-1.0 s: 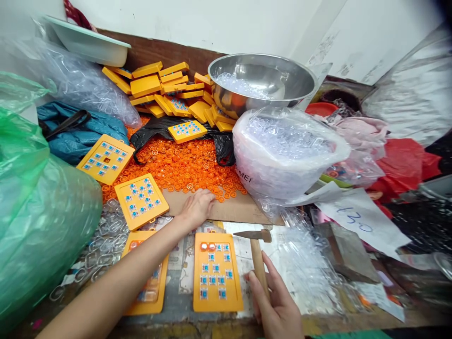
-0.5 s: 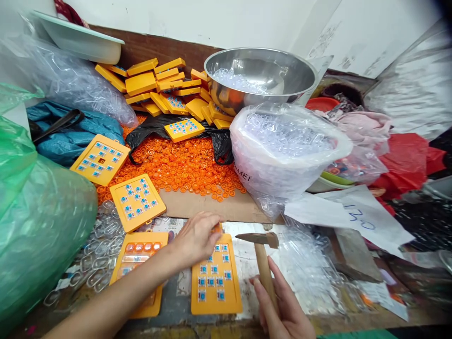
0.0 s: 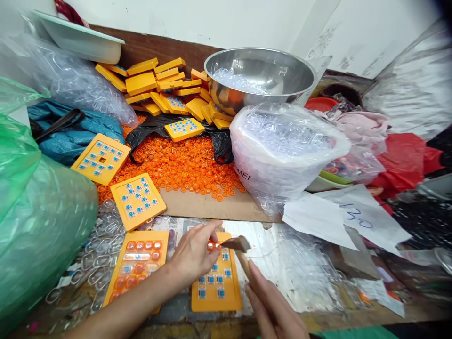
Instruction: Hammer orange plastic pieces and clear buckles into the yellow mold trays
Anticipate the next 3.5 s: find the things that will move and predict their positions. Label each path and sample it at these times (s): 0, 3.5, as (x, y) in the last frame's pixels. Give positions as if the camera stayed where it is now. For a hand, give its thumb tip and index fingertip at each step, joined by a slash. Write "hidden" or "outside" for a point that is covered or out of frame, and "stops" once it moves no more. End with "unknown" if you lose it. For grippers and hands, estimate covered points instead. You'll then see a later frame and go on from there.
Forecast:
left hand: (215, 247)/(221, 223) (217, 231)/(224, 217)

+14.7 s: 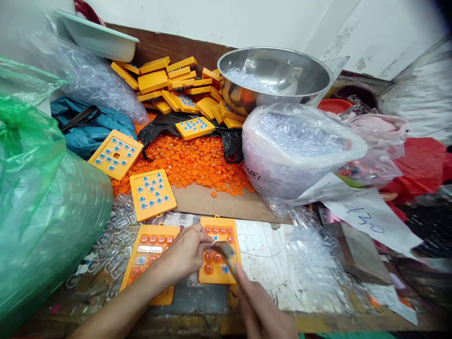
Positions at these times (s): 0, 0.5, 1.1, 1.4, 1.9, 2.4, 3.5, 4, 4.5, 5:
wooden-handled hammer: hidden (258, 263) (273, 255) (278, 260) stops
yellow mold tray with orange pieces: (219, 251) (223, 252) (221, 268) (227, 285) (226, 278) (229, 276) (232, 283) (225, 268) (219, 255) (215, 235)
long clear plastic buckle: hidden hidden hidden hidden (292, 245) (228, 265) (230, 264) (220, 249) (216, 249) (209, 226)
long clear plastic buckle: hidden hidden hidden hidden hidden hidden hidden (268, 268) (229, 284) (223, 261)
small orange plastic piece: (222, 230) (224, 231) (225, 242) (230, 257) (229, 250) (237, 249) (234, 254) (230, 240) (226, 236) (216, 213)
left hand: (207, 241)/(216, 253) (210, 235)/(200, 218) (214, 246)/(212, 235) (216, 261)/(216, 248) (216, 256)/(216, 241) (216, 254)/(217, 237) (232, 259)/(223, 245) (223, 262)/(220, 245) (238, 288)/(216, 251) (229, 253)/(208, 224)

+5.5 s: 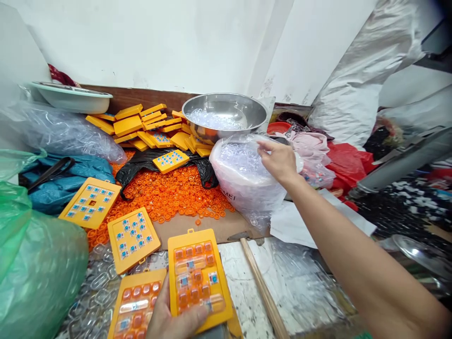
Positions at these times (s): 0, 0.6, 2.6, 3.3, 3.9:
yellow mold tray with orange pieces: (198, 280) (195, 288) (147, 328) (132, 330) (134, 332)
yellow mold tray with blue squares: (133, 239) (133, 239) (133, 239) (127, 232) (229, 323)
long clear plastic buckle: (191, 264) (190, 271) (149, 308) (133, 307) hidden
long clear plastic buckle: (210, 306) (205, 314) hidden outside outside
small clear plastic buckle: (259, 148) (229, 284) hidden hidden hidden
small orange plastic piece: (198, 250) (198, 257) (161, 294) (146, 288) (144, 289)
left hand: (206, 302)/(195, 260) (195, 284)/(184, 258) (136, 323)/(125, 296) (123, 250)/(114, 232) (132, 275)/(129, 254)
right hand: (257, 150)/(255, 145) (236, 279)/(232, 276) (166, 327)/(186, 277) (142, 227)/(147, 221) (199, 282)/(197, 276)

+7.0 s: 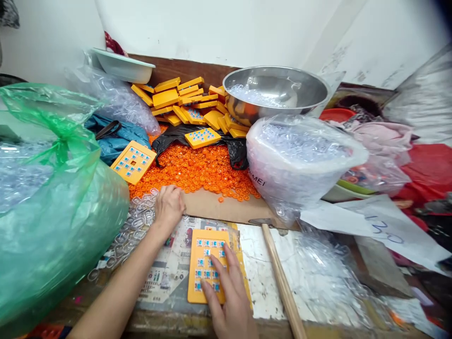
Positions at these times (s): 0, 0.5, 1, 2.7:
wooden-handled hammer: (277, 266) (275, 257) (224, 254) (225, 260)
small orange plastic piece: hidden (193, 197) (198, 241) (199, 244)
left hand: (181, 196)/(184, 196) (193, 203)/(198, 204) (197, 243)/(204, 223) (203, 246)/(208, 224)
right hand: (207, 281)/(209, 258) (272, 260)/(275, 250) (242, 287)/(232, 259) (242, 290)/(232, 263)

